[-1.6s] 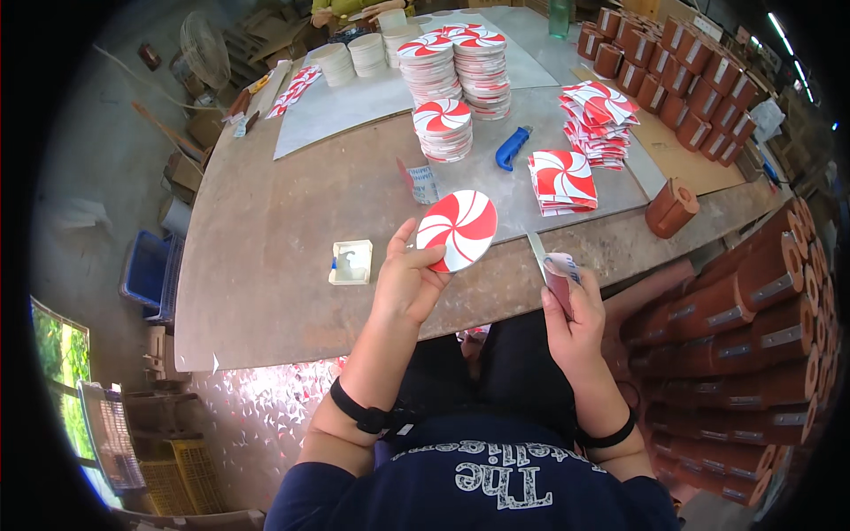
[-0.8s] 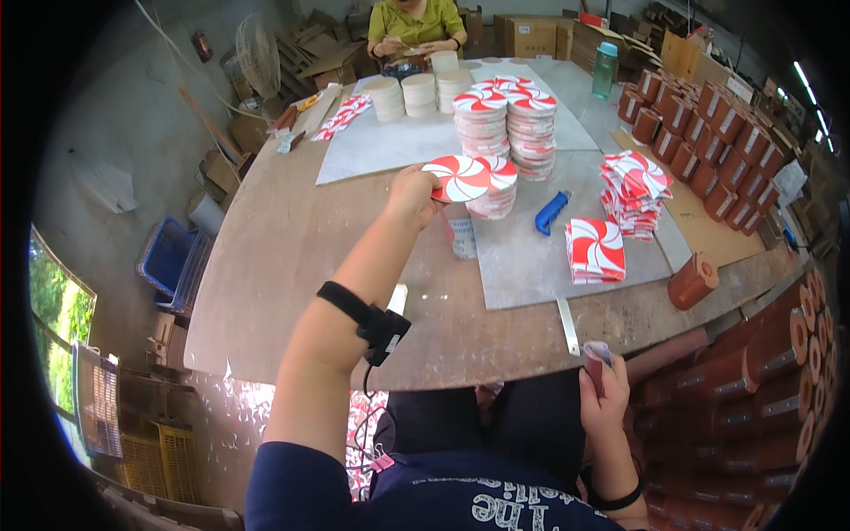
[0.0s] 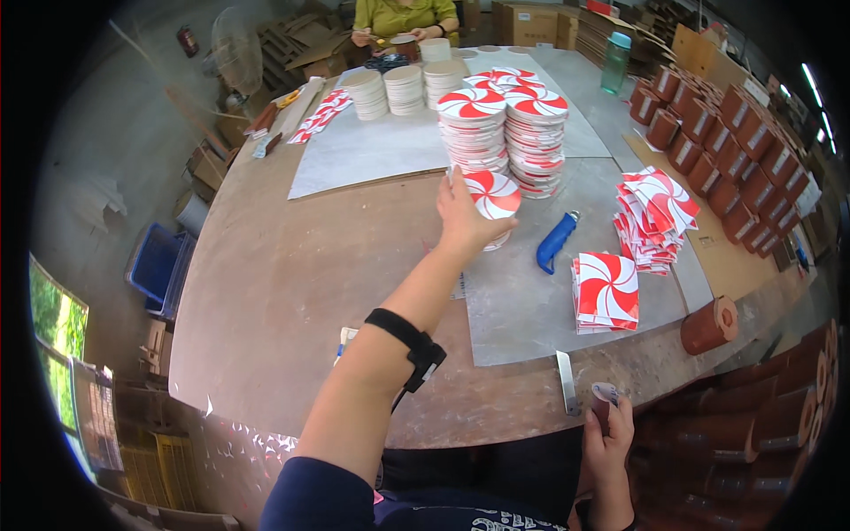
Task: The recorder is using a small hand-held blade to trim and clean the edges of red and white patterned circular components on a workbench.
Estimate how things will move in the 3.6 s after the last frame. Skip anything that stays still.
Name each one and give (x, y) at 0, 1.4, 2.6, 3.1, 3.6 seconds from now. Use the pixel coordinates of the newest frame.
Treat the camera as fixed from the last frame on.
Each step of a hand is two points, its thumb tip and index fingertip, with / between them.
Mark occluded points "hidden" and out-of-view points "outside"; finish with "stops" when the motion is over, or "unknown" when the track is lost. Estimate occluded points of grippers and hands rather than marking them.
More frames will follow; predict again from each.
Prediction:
folded reddish sandpaper: (603, 401) (592, 409) (474, 241) (495, 246) (508, 242)
left hand: (512, 226)/(454, 168) (490, 227)/(450, 187) (457, 238)/(473, 189) (433, 235)/(472, 191) (433, 234)/(471, 191)
right hand: (593, 415)/(598, 395) (583, 422)/(589, 403) (479, 264)/(467, 233) (498, 264)/(492, 240) (507, 259)/(502, 240)

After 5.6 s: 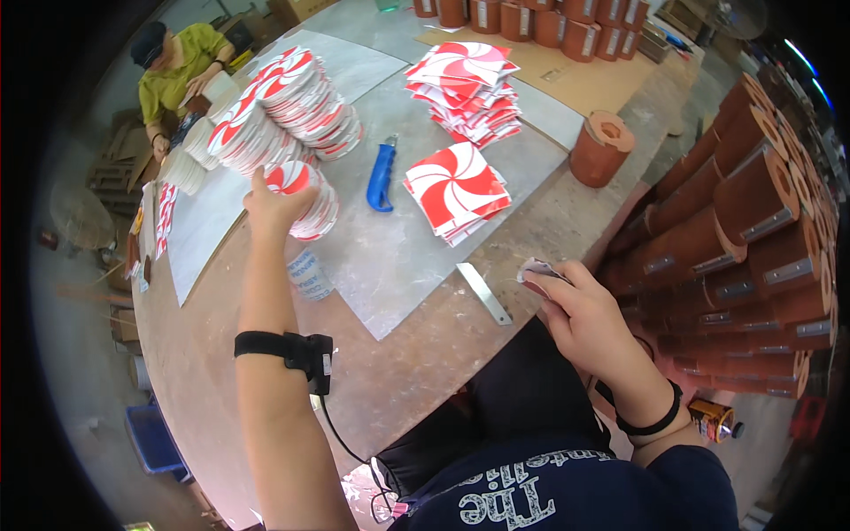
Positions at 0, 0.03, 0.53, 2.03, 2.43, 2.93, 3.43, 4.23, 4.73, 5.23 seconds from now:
folded reddish sandpaper: (538, 272) (540, 274) (568, 230) (537, 208) hidden hidden hidden (554, 218) stops
square red and white swirl piece: (456, 183) (456, 183) (456, 183) (456, 183) (456, 183) (456, 183) (456, 183) (449, 183) (453, 177) (354, 328)
left hand: (320, 192)/(263, 168) (319, 190)/(262, 169) (263, 192)/(234, 189) (460, 453)/(456, 420) (464, 455)/(460, 424) (463, 467)/(456, 434) (478, 466)/(473, 433) (457, 478)/(453, 449) (454, 474)/(450, 443) (398, 444)/(401, 399)
right hand: (554, 303)/(537, 279) (556, 304)/(538, 279) (573, 249)/(568, 220) (542, 230)/(531, 209) (523, 213)/(518, 190) (501, 169)/(509, 174) (498, 172)/(505, 172) (415, 222)/(454, 166) (430, 207)/(453, 158) (370, 347)/(371, 264)

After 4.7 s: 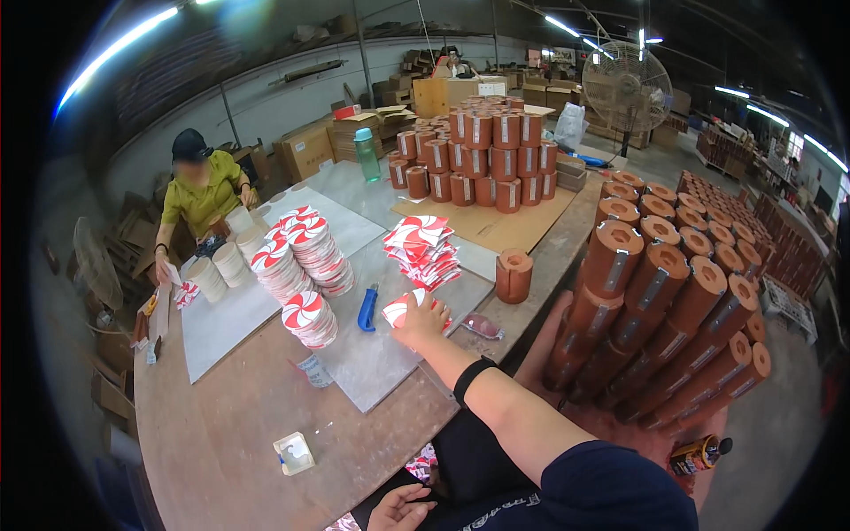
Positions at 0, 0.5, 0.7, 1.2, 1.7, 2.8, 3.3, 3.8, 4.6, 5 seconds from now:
square red and white swirl piece: (410, 308) (349, 365) (348, 430) (357, 445) (388, 461) (387, 456) (389, 436) (383, 445) (360, 447) (343, 439)
square red and white swirl piece: hidden hidden hidden hidden hidden hidden hidden hidden (388, 421) (417, 375)
left hand: (422, 509)/(418, 486) (373, 465)/(376, 443) (359, 452)/(359, 427) (360, 457)/(359, 439) (393, 471)/(380, 455) (353, 461)/(334, 435) (363, 454)/(344, 430) (349, 455)/(349, 443) (324, 455)/(320, 447) (325, 460)/(326, 445)
right hand: (398, 332)/(412, 298) (356, 400)/(359, 342) (366, 464)/(348, 414) (457, 373)/(454, 359) (439, 387)/(443, 362) (403, 425)/(398, 435) (400, 406)/(401, 415) (385, 413)/(388, 418) (383, 410)/(385, 419) (436, 348)/(434, 350)

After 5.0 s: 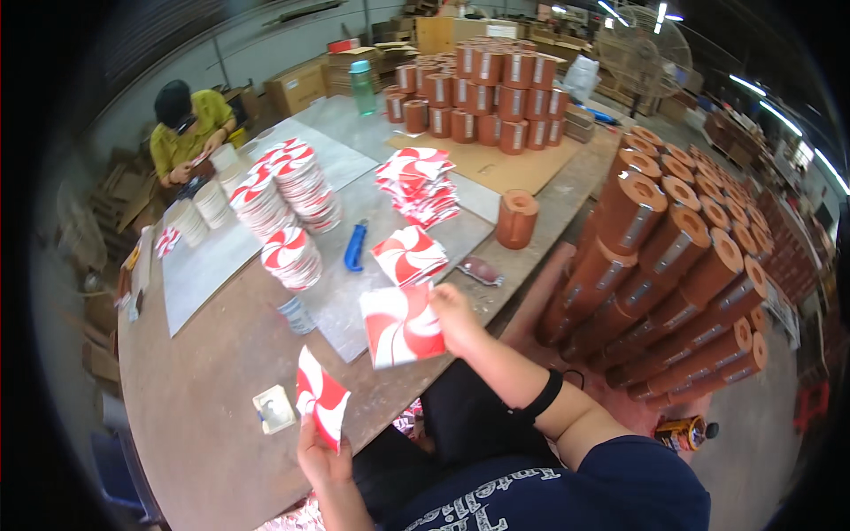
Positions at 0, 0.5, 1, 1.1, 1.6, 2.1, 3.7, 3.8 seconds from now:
flat metal blade: (424, 330) (424, 330) (419, 319) (415, 322) (417, 382) (407, 386) (350, 424) (350, 424)
square red and white swirl piece: (321, 397) (346, 406) (371, 412) (376, 407) (361, 395) (340, 401) (357, 399) (357, 399)
square red and white swirl piece: (402, 324) (398, 264) stops
left hand: (303, 420)/(304, 404) (322, 432)/(314, 405) (346, 435)/(343, 408) (349, 433)/(348, 404) (343, 416)/(348, 406) (348, 419)/(345, 402) stops
right hand: (424, 294)/(421, 296) (431, 267)/(440, 244) (418, 330)/(433, 323) (420, 331)/(435, 327) (424, 368)/(413, 363) (420, 385)/(404, 380) (387, 426)/(371, 417) (388, 426)/(372, 417)

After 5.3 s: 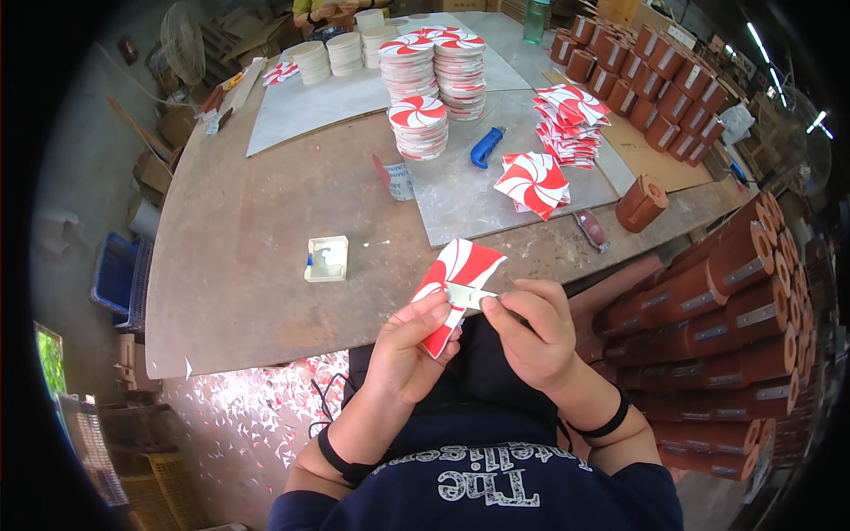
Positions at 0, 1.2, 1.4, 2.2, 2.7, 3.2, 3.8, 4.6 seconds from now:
flat metal blade: (473, 297) (509, 288) (508, 297) (490, 324) (478, 290) (558, 253) (469, 303) (465, 303)
square red and white swirl piece: (453, 291) (458, 296) (456, 299) (421, 314) (442, 288) (464, 264) (461, 265) (454, 273)
left hand: (436, 306)/(448, 291) (444, 331)/(446, 320) (443, 341)/(445, 332) (398, 362)/(413, 344) (419, 323)/(410, 264) (444, 292)/(453, 275) (434, 291)/(446, 272) (440, 297)/(450, 273)
right hand: (496, 321)/(490, 299) (527, 310)/(522, 295) (536, 312)/(530, 303) (504, 336)/(503, 336) (488, 298)/(486, 307) (559, 260)/(556, 260) (495, 322)/(488, 311) (486, 317)/(482, 311)

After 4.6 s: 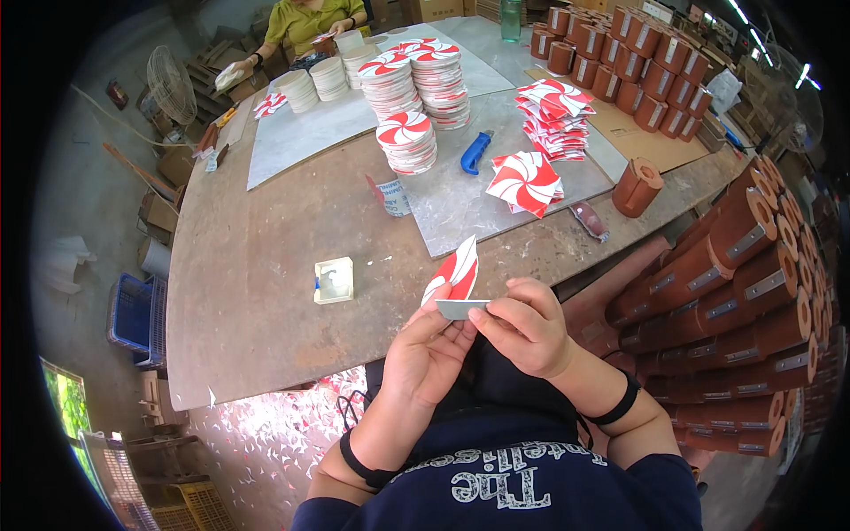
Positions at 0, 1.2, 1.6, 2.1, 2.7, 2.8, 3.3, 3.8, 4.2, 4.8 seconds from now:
flat metal blade: (464, 309) (465, 310) (474, 302) (492, 294) (480, 304) (488, 295) (494, 292) (493, 302) (494, 307) (514, 285)
square red and white swirl piece: (452, 281) (453, 278) (450, 278) (454, 284) (457, 285) (457, 284) (458, 290) (457, 295) (457, 300) (458, 304)
left hand: (440, 306)/(449, 281) (440, 309)/(448, 284) (438, 309)/(443, 285) (437, 313)/(445, 288) (439, 313)/(450, 291) (438, 314)/(449, 292) (439, 319)/(448, 294) (437, 325)/(446, 303) (436, 332)/(445, 308) (431, 340)/(440, 315)
right hand: (486, 321)/(480, 315) (493, 329)/(485, 318) (502, 325)/(494, 308) (514, 314)/(506, 304) (506, 329)/(501, 311) (510, 325)/(505, 307) (515, 318)/(507, 306) (515, 328)/(512, 310) (521, 331)/(513, 312) (540, 308)/(531, 294)

